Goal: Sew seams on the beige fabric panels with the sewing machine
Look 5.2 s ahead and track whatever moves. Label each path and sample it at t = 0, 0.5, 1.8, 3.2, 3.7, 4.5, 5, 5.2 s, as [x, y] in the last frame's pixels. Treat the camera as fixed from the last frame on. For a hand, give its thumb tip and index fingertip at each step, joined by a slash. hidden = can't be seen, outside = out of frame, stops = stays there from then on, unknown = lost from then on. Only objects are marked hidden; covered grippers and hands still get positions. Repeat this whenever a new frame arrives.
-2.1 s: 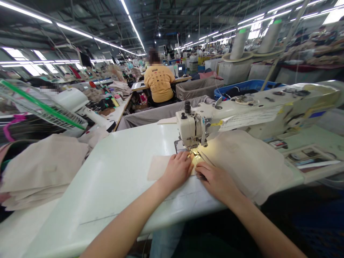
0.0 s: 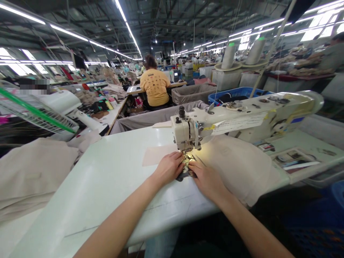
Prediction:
folded beige fabric panel: [162, 156] [162, 156] [186, 178] [185, 166] [174, 171] [166, 134] stops
beige fabric panel: [236, 165] [236, 165] [236, 165] [236, 165] [236, 165] [234, 164] [234, 166] [224, 180]
small dark thread snips: hidden hidden hidden [198, 180] [198, 181] [230, 182] [234, 189] [238, 191]
left hand: [185, 163]/[186, 161] [184, 163]/[186, 159] [185, 168]/[185, 165] [184, 173]/[187, 164] [179, 196]/[181, 177] [189, 179]/[189, 178] [211, 183]/[221, 176] [199, 192]/[208, 186]
right hand: [193, 173]/[186, 168] [194, 174]/[187, 168] [191, 170]/[187, 169] [201, 180]/[194, 178] [201, 181]/[194, 177] [224, 184]/[228, 184] [218, 186]/[227, 194] [217, 190]/[221, 193]

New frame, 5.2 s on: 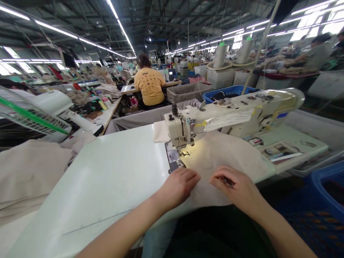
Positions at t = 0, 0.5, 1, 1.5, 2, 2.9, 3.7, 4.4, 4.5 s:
beige fabric panel: [215, 172] [172, 186] [169, 182] [169, 177] [169, 179] [170, 184] [169, 183] [166, 182] [166, 182]
small dark thread snips: [227, 181] [206, 200] [200, 183] [201, 171] [201, 181] [198, 180] [199, 179] [198, 177] [198, 177]
left hand: [193, 185]/[201, 180] [149, 189]/[158, 185] [151, 181]/[151, 189] [150, 181]/[152, 188] [144, 183]/[141, 174] [145, 191]/[151, 186] [145, 188]/[152, 186] [147, 185]/[151, 185] [146, 185]/[150, 186]
right hand: [208, 182]/[212, 184] [198, 203]/[186, 189] [200, 181]/[187, 169] [189, 172]/[194, 171] [189, 180]/[191, 181] [187, 180]/[188, 181] [187, 179]/[188, 178] [189, 175]/[187, 179] [189, 175]/[187, 179]

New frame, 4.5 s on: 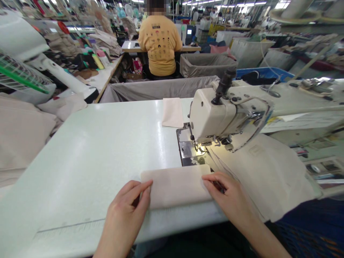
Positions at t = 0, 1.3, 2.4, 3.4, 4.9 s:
beige fabric panel: [176, 186] [186, 145] [183, 132] [183, 132] [173, 177]
small dark thread snips: [219, 186] [203, 182] [202, 177] hidden [203, 176]
left hand: [150, 187]/[154, 185] [190, 147]/[191, 138] [190, 148]/[190, 147] [193, 157]/[196, 156] [192, 169]/[198, 164]
right hand: [206, 181]/[202, 183] [200, 180]/[198, 176] [201, 175]/[199, 174] [202, 166]/[194, 159] [204, 175]/[196, 168]

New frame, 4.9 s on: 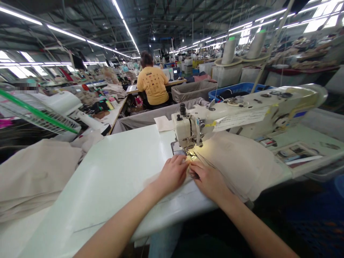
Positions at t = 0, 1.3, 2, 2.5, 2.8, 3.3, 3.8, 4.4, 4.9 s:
beige fabric panel: [171, 178] [169, 176] [166, 165] [165, 157] [164, 156] [164, 156] [160, 169] [171, 177] [174, 178]
small dark thread snips: [194, 174] [197, 177] hidden hidden hidden hidden hidden [201, 182] [199, 181]
left hand: [185, 170]/[189, 166] [191, 178]/[194, 175] [190, 171]/[191, 169] [185, 160]/[188, 160] [185, 161]/[189, 158] [184, 161]/[188, 155] [177, 173]/[185, 168] [155, 167]/[155, 166] [156, 170]/[155, 168]
right hand: [194, 173]/[188, 169] [196, 176]/[191, 170] [193, 168]/[188, 167] [192, 167]/[187, 165] [193, 171]/[187, 166] [193, 172]/[188, 166] [195, 171]/[190, 166] [204, 183]/[189, 179] [196, 181]/[190, 176]

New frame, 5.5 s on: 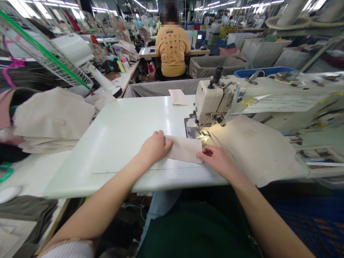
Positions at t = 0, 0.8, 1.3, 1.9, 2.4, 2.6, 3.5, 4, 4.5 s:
beige fabric panel: [182, 149] [180, 149] [179, 148] [174, 143] [175, 141] [175, 141] [177, 138] [177, 129] [177, 124]
small dark thread snips: [207, 152] [207, 154] [205, 166] [206, 157] [206, 153] [206, 153] [206, 154] hidden hidden
left hand: [169, 141]/[163, 139] [172, 151]/[163, 140] [172, 148]/[164, 141] [201, 148]/[201, 139] [200, 145]/[200, 137] [201, 145]/[201, 137] [200, 152]/[200, 151] [199, 141]/[197, 143] [198, 136]/[198, 135]
right hand: [198, 153]/[203, 158] [199, 156]/[204, 160] [207, 166]/[198, 162] [210, 158]/[201, 153] [209, 153]/[201, 150] [210, 155]/[200, 149] [210, 155]/[200, 146] [205, 144]/[198, 141] [205, 146]/[198, 141]

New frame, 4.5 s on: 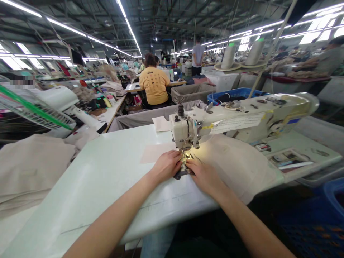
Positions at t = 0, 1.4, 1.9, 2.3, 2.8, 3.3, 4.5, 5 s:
beige fabric panel: [161, 153] [186, 186] [183, 171] [182, 167] [180, 168] [172, 171] hidden hidden
small dark thread snips: hidden [193, 179] [189, 167] [196, 179] [195, 181] [196, 180] [197, 180] [239, 179]
left hand: [182, 161]/[183, 160] [185, 178]/[186, 173] [181, 164]/[182, 161] [182, 175]/[186, 167] [181, 176]/[185, 167] [174, 182]/[178, 171] unknown
right hand: [191, 171]/[184, 166] [195, 180]/[187, 174] [190, 169]/[185, 167] [196, 179]/[194, 178] [196, 180]/[192, 179] [198, 180]/[192, 178] [200, 182]/[192, 178] [233, 176]/[225, 172]

